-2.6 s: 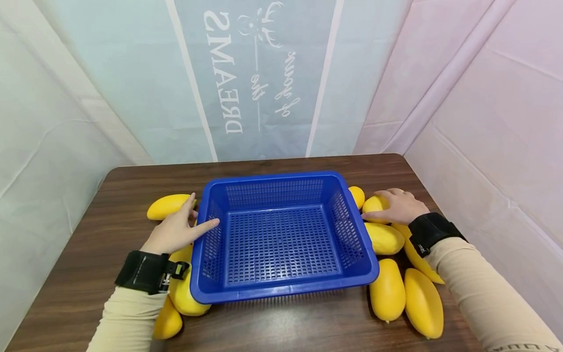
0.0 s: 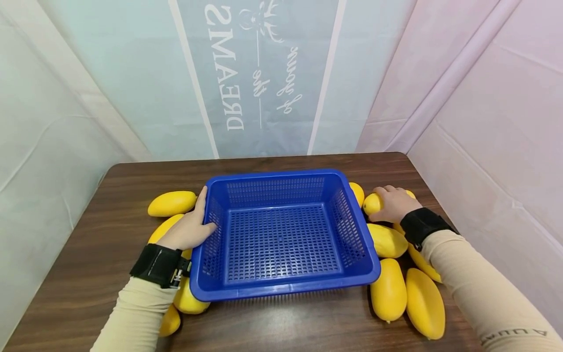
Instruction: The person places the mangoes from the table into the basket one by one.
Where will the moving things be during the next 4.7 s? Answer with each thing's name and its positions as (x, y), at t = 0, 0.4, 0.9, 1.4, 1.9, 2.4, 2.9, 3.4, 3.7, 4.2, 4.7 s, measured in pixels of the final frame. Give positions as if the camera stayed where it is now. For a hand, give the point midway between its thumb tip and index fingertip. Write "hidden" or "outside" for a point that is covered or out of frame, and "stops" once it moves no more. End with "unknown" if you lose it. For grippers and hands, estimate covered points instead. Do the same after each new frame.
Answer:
large yellow mango: (389, 202) (391, 191) (391, 181) (378, 175) (349, 179) (315, 196) (292, 211) (273, 223) (264, 230) (253, 235) (246, 243)
right hand: (379, 205) (381, 195) (378, 186) (364, 180) (337, 186) (303, 208) (280, 225) (263, 239) (254, 246) (244, 253) (237, 260)

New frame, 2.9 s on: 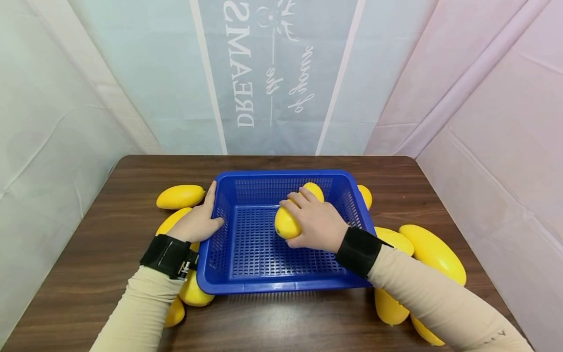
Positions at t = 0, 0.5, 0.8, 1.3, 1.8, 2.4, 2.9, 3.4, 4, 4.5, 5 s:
large yellow mango: (299, 210) (280, 221) (270, 228) (260, 232) (252, 240) stops
right hand: (287, 223) (269, 237) (260, 243) (249, 249) (243, 256) (241, 259) (240, 259) (253, 245) (282, 222) (306, 199) (327, 189)

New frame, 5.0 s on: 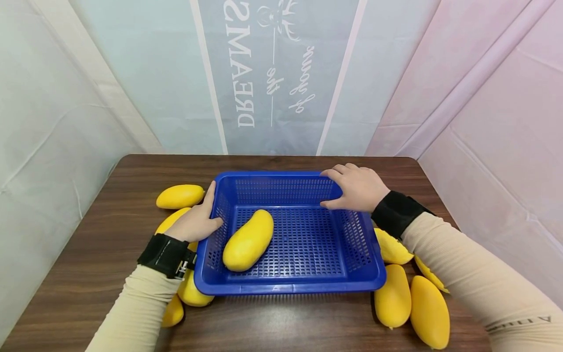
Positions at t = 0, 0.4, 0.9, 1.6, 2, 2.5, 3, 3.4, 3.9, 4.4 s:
small golden-yellow mango: (364, 199) (364, 199) (364, 199) (364, 199) (364, 199) (364, 199) (363, 198) (364, 196) (367, 193) (372, 180)
right hand: (327, 190) (338, 187) (350, 181) (366, 174) (364, 182) (360, 189) (360, 192) (360, 188) (368, 184) (373, 170)

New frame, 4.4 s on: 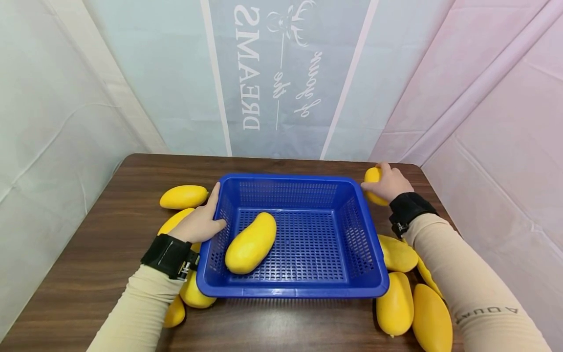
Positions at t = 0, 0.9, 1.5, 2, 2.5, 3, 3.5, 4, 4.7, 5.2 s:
small golden-yellow mango: (376, 186) (357, 167) (326, 169) (291, 177) (269, 188) (256, 197) (254, 201) (255, 204) (257, 211) (259, 213)
right hand: (377, 176) (356, 154) (323, 158) (291, 175) (268, 188) (259, 198) (257, 202) (258, 204) (259, 211) (260, 213)

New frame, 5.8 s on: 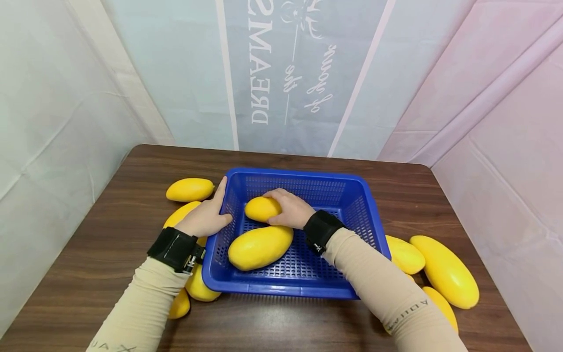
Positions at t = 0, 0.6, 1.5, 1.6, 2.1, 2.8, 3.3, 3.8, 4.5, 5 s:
right hand: (268, 209) (275, 207) (313, 204) (322, 205) (359, 214) (411, 234) (434, 248) (447, 254) stops

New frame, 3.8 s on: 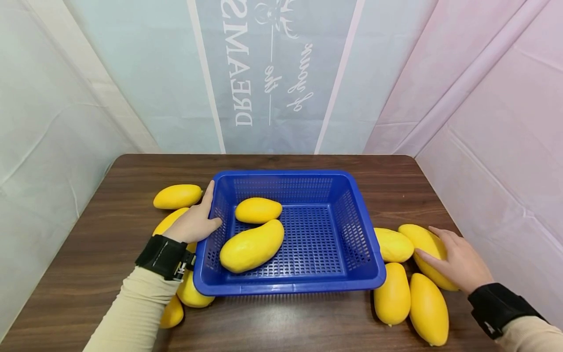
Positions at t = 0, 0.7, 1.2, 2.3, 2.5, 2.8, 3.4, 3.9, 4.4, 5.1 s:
long yellow mango: (430, 257) (431, 258) (430, 254) (405, 212) (393, 206) (375, 202) (334, 208) (318, 211) (309, 210) (304, 215)
right hand: (431, 240) (436, 242) (435, 238) (407, 197) (395, 191) (374, 188) (332, 197) (314, 200) (305, 198) (301, 203)

